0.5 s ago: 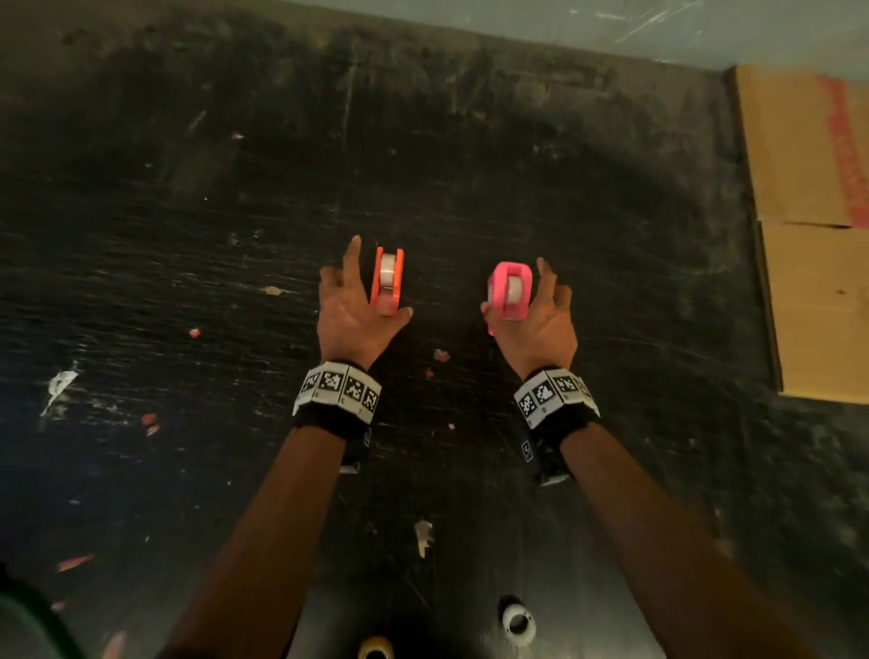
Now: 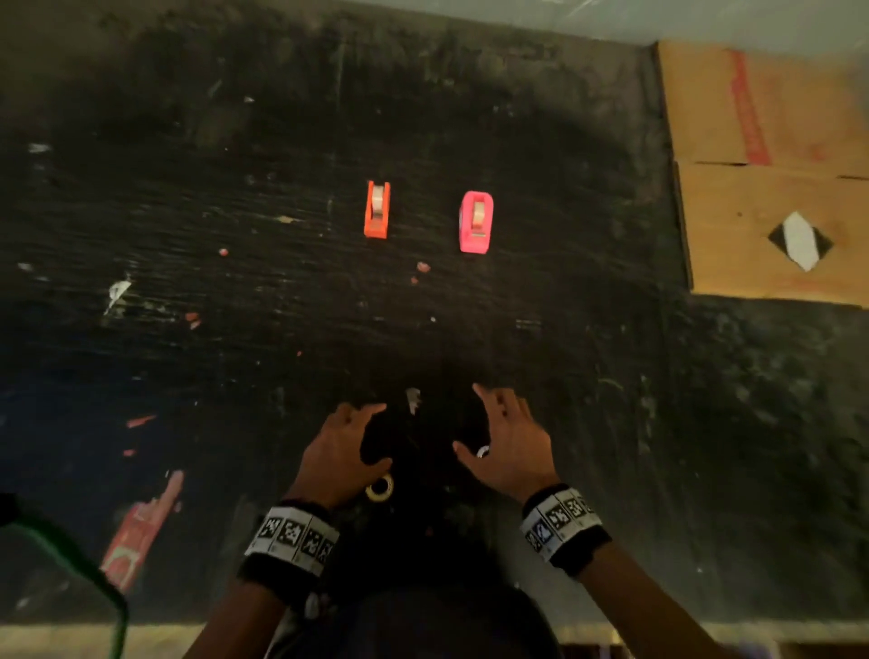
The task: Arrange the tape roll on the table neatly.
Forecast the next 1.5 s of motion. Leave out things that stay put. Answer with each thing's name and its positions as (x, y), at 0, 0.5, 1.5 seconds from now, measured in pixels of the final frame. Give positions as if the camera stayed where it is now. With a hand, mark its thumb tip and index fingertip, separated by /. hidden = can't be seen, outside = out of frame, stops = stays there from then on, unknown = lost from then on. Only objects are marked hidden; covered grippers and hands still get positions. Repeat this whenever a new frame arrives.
yellowish tape roll: (380, 486) (383, 480) (282, 248)
white tape roll: (483, 452) (486, 459) (323, 248)
left hand: (392, 459)/(383, 401) (383, 509)/(394, 461) (284, 261)/(279, 233)
right hand: (453, 439)/(477, 381) (483, 491)/(480, 448) (325, 259)/(319, 240)

